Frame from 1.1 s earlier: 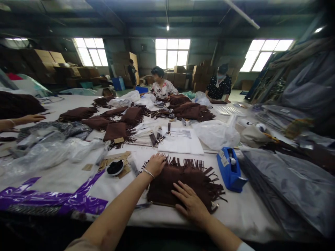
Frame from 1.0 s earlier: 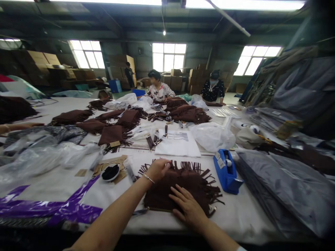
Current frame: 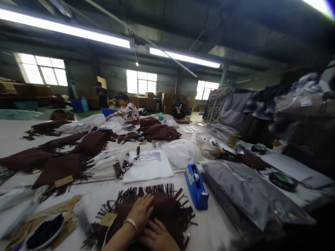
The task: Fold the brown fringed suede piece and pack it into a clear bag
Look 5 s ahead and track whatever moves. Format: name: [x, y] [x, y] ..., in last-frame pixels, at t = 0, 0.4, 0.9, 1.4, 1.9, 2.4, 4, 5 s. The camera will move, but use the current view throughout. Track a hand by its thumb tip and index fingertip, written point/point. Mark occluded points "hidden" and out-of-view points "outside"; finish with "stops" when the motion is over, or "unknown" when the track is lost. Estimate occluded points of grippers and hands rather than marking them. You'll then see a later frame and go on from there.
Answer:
brown fringed suede pouch: [149, 216] [149, 223] [152, 224] [153, 224] [150, 227] [151, 228] [150, 218] [151, 229]
left hand: [150, 207]/[154, 197] [147, 211]/[150, 201] [147, 211]/[151, 200] [147, 211]/[150, 200] [118, 218]/[122, 209] [113, 226]/[111, 219] [150, 225]/[149, 221] outside
right hand: outside/[137, 236] [165, 198]/[163, 190] [179, 204]/[175, 192] [194, 224]/[183, 208] outside/[133, 242] outside/[136, 243] outside/[139, 241] outside

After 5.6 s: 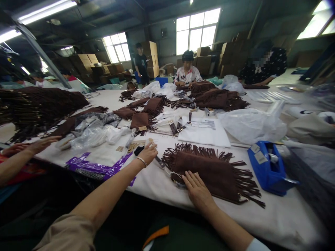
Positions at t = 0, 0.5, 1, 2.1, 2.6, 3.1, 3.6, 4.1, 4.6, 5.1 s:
brown fringed suede pouch: [205, 174] [207, 174] [205, 173] [204, 175] [207, 172] [209, 169] [208, 172] [212, 171] [201, 173] [205, 176]
left hand: [154, 156]/[158, 158] [169, 198]/[167, 200] unknown
right hand: [188, 187]/[182, 177] [191, 187]/[183, 177] [188, 201]/[181, 178] [200, 196]/[185, 181] unknown

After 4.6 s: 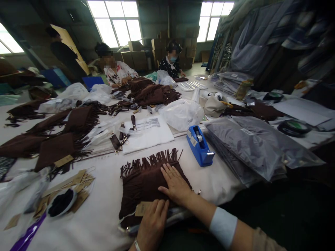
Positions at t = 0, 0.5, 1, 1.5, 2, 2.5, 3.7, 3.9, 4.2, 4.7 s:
brown fringed suede pouch: [151, 188] [155, 190] [153, 184] [151, 184] [153, 190] [157, 191] [156, 191] [156, 190] [154, 189] [154, 181]
left hand: [165, 213]/[169, 201] [108, 192]/[114, 193] [135, 158]/[143, 163] [141, 176]/[149, 166] [137, 196]/[146, 189] [142, 194]/[145, 179] [90, 199]/[94, 194] [58, 206]/[60, 205] [76, 184]/[75, 185] [141, 142]/[139, 144]
right hand: [159, 190]/[161, 169] [192, 159]/[186, 162] [160, 150]/[156, 158] [156, 168]/[148, 166] [155, 167]/[150, 165] [168, 172]/[161, 165] [151, 196]/[143, 183] [152, 195]/[144, 182] [151, 193]/[143, 180] [151, 191]/[144, 177]

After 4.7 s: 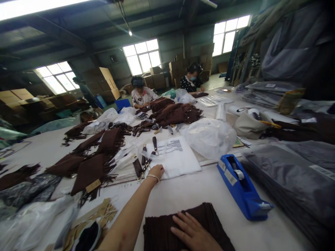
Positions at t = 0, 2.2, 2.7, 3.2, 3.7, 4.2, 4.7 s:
brown fringed suede pouch: [183, 231] outside outside outside [194, 238] [194, 236] [184, 217]
clear plastic packing bag: [173, 157] [175, 207] outside outside [194, 238] [195, 242] [184, 244]
left hand: [165, 170]/[163, 171] [137, 247]/outside outside outside outside outside outside
right hand: outside/[172, 229] [223, 228]/[218, 216] unknown

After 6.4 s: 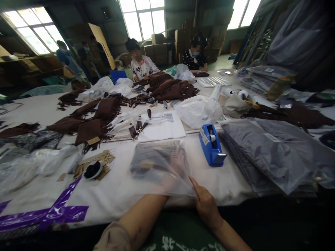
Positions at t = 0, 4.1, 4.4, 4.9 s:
small translucent printed packet: hidden [169, 160] [165, 174] [178, 221]
left hand: [189, 160]/[189, 167] [155, 174]/[159, 169] [161, 183]/[161, 187] [145, 198]/[151, 191]
right hand: [197, 193]/[191, 178] [162, 169]/[164, 176] [166, 188]/[166, 178] [168, 193]/[167, 195]

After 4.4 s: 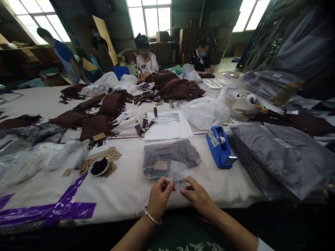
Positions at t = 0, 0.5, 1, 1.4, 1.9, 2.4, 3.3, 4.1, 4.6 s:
brown fringed suede pouch: [170, 157] [170, 157] [170, 157] [170, 157] [170, 157] [170, 157] [174, 173] stops
clear plastic packing bag: [172, 167] [172, 171] [172, 166] [172, 168] [170, 171] [170, 172] [174, 174] stops
small translucent printed packet: [178, 174] [193, 222] [175, 178] [168, 159] [167, 160] [167, 160] [168, 167] [167, 164] [167, 163]
left hand: [175, 183]/[174, 187] [156, 198]/[162, 191] [156, 196]/[163, 189] [143, 203]/[158, 189] [139, 202]/[157, 189] [137, 210]/[145, 190] [158, 174]/[158, 172] stops
right hand: [181, 189]/[178, 178] [182, 193]/[180, 196] [169, 159]/[172, 148] [179, 172]/[173, 161] [200, 195]/[190, 188] [204, 187]/[199, 183] [201, 178]/[202, 179] [237, 161]/[233, 161] [243, 159]/[239, 154]

